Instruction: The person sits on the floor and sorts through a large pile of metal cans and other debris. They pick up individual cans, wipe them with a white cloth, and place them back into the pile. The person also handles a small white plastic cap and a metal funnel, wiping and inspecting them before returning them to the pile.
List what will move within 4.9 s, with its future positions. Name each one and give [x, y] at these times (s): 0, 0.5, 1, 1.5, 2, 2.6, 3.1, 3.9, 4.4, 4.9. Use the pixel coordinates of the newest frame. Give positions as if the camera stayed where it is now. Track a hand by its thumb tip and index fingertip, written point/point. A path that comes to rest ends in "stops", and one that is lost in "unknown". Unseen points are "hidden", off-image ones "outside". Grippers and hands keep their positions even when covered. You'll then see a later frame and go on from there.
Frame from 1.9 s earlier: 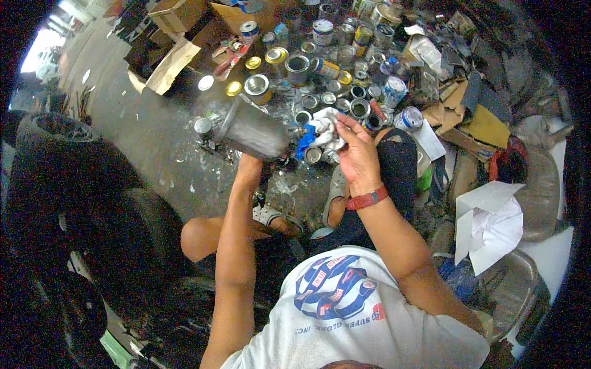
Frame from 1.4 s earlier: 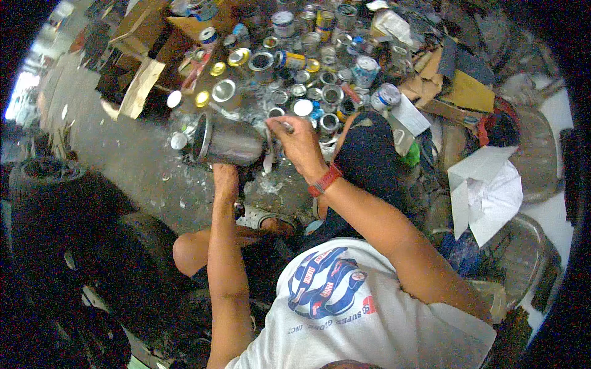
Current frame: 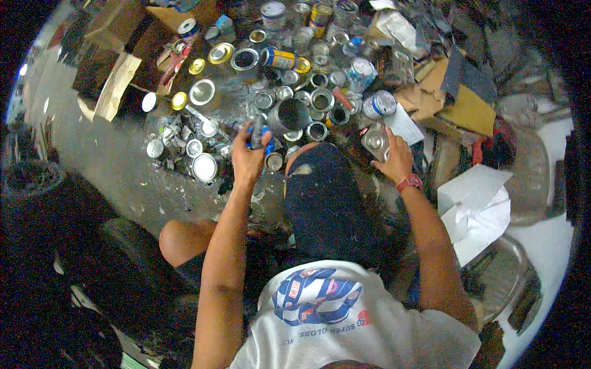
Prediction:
paint spray gun with metal cup: [280, 120] [303, 116] [310, 120] [319, 126] [281, 127] [217, 145] [214, 134] [208, 180] [217, 180] [234, 166]
stained white rag: hidden hidden hidden hidden hidden [405, 144] [277, 109] [246, 142] [250, 153] [254, 130]
rectangular metal solvent can: [376, 142] [358, 126] [352, 129] [367, 134] [377, 140] hidden hidden hidden hidden hidden
left hand: [270, 134]/[250, 124] [298, 128]/[272, 113] [306, 131]/[278, 112] [310, 136]/[290, 120] [266, 131]/[258, 120] [208, 155]/[223, 170] [207, 150]/[216, 155] [208, 165]/[197, 148] [218, 173]/[196, 150] [215, 162]/[204, 144]
right hand: [376, 162]/[388, 124] [388, 139]/[353, 114] [364, 124]/[337, 104] [391, 156]/[362, 124] [377, 162]/[387, 127] [398, 152]/[403, 135] [276, 116]/[276, 101] [239, 132]/[238, 135] [234, 147]/[234, 145] [241, 136]/[240, 133]

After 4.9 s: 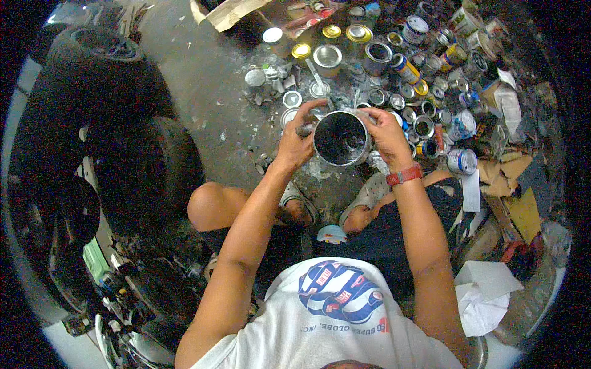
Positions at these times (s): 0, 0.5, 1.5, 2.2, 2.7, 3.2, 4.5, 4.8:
paint spray gun with metal cup: [339, 138] [255, 48] [271, 125] [271, 127] [269, 119] stops
stained white rag: [368, 118] [387, 114] [423, 122] hidden hidden hidden [324, 144] [326, 159]
round white cup lid: [396, 120] [396, 120] [396, 120] [391, 122] [371, 90] [337, 147] [325, 157] [311, 139]
left hand: [325, 124]/[324, 102] [235, 61]/[234, 61] [279, 141]/[270, 149] [284, 145]/[276, 147] [236, 106]/[240, 99] [314, 136]/[318, 140] [307, 154]/[313, 139] [294, 140]/[297, 139]
right hand: [356, 115]/[354, 112] [394, 102]/[394, 97] [428, 104]/[420, 110] [389, 137]/[397, 116] [367, 107]/[381, 80] [337, 170]/[349, 117] [334, 145]/[323, 128] [328, 175]/[327, 151]

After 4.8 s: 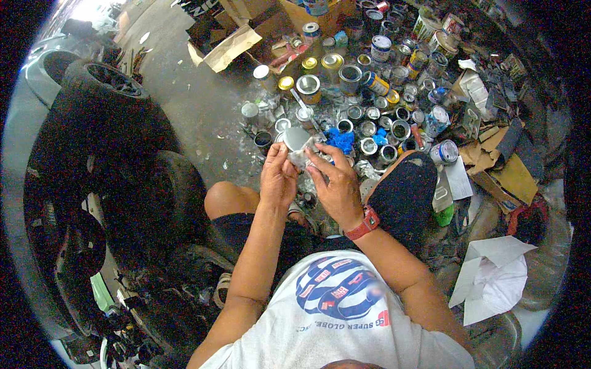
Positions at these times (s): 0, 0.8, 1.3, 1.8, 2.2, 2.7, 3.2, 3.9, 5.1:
stained white rag: [309, 155] [337, 162] [329, 158] [327, 161] [326, 163] [328, 166] [336, 152] [330, 162] [329, 158]
round white cup lid: [295, 141] [316, 146] [290, 131] [304, 148] [313, 145] [316, 152] [320, 157] [319, 150] [321, 158]
left hand: [284, 146]/[286, 145] [322, 168]/[316, 139] [272, 133]/[284, 117] [288, 134]/[308, 137] [304, 134]/[307, 123] [311, 140]/[316, 129] [315, 147]/[319, 133] [315, 145]/[319, 131] [331, 176]/[319, 131]
right hand: [313, 168]/[309, 148] [334, 147]/[327, 151] [333, 150]/[330, 143] [322, 163]/[320, 148] [324, 157]/[327, 152] [325, 155]/[325, 153] [343, 136]/[340, 137] [328, 159]/[327, 156] [338, 148]/[329, 146]

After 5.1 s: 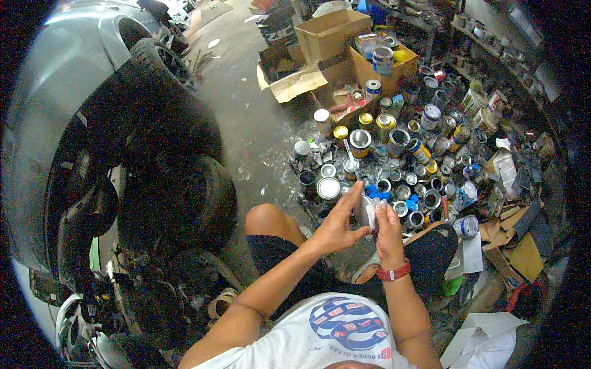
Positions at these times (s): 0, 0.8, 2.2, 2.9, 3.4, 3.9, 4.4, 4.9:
stained white rag: [368, 212] [381, 211] [370, 226] [367, 225] [378, 226] [364, 224] [379, 196] [399, 164]
round white cup lid: [363, 211] [354, 211] [359, 211] [362, 213] [367, 228] [354, 218] [329, 164] [305, 175]
left hand: [366, 228]/[367, 188] [339, 212]/[355, 192] [356, 212]/[354, 195] [360, 217]/[359, 197] [362, 241]/[365, 206] [349, 221]/[357, 208] [336, 169]/[328, 157] [303, 182]/[302, 168]
right hand: [378, 206]/[370, 202] [374, 215]/[381, 203] [360, 228]/[365, 218] [366, 220]/[364, 218] [379, 210]/[377, 210] [368, 230]/[365, 220] [380, 191]/[378, 187] [408, 158]/[406, 153]

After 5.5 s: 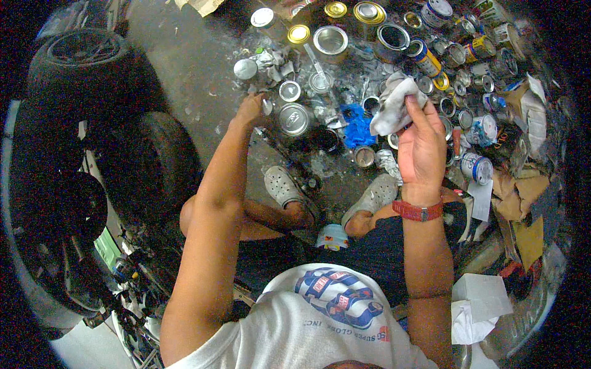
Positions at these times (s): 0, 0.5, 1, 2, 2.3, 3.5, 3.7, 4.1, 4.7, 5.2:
stained white rag: [395, 105] [355, 107] [259, 109] [288, 88] [294, 98] [255, 102] [252, 97] [270, 101] [273, 90] [175, 92]
flat metal stirring stick: [322, 77] [322, 77] [323, 74] [290, 74] [283, 87] [282, 140] [282, 143] [287, 133] [284, 57] [282, 117]
left hand: [267, 120]/[265, 95] [293, 99]/[289, 90] [248, 111]/[256, 102] [283, 100]/[291, 84] [296, 101]/[296, 92] [258, 94]/[263, 83] [245, 89]/[252, 78] [263, 96]/[267, 83] [271, 104]/[284, 88] [171, 87]/[175, 79]
right hand: [414, 96]/[408, 85] [363, 102]/[356, 97] [329, 101]/[348, 94] [316, 124]/[317, 134] [316, 134]/[318, 137] [326, 190]/[325, 205] [328, 201]/[325, 214] [315, 181]/[314, 196] [332, 153]/[337, 143] [340, 184]/[337, 191]

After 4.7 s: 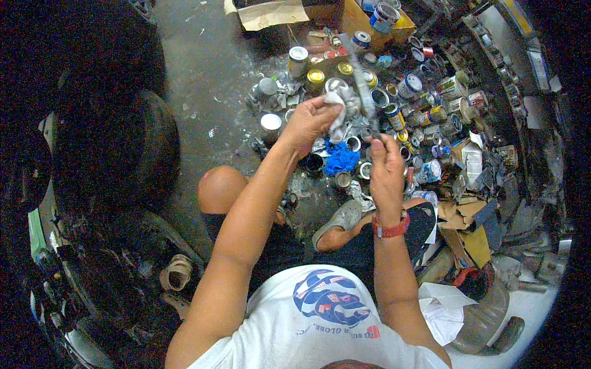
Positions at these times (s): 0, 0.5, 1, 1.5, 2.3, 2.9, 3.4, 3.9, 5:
stained white rag: [340, 103] [265, 75] [271, 77] [302, 101] [346, 134] [343, 136] [342, 120] [301, 136] [301, 114]
flat metal stirring stick: [363, 88] [328, 124] [323, 114] [324, 118] [317, 111] stops
left hand: [341, 109]/[342, 105] [270, 69]/[268, 65] [274, 77]/[270, 69] [303, 95]/[296, 90] [347, 138]/[338, 130] [340, 134]/[338, 132] [295, 94]/[287, 79] [209, 80]/[211, 72] [287, 109]/[286, 108]
right hand: [375, 140]/[369, 141] [360, 171]/[351, 181] [333, 127]/[323, 131] [332, 137]/[341, 133] [360, 138]/[348, 126] [355, 142]/[355, 140] [347, 126]/[350, 119] [312, 142]/[320, 139] [329, 162]/[331, 145]

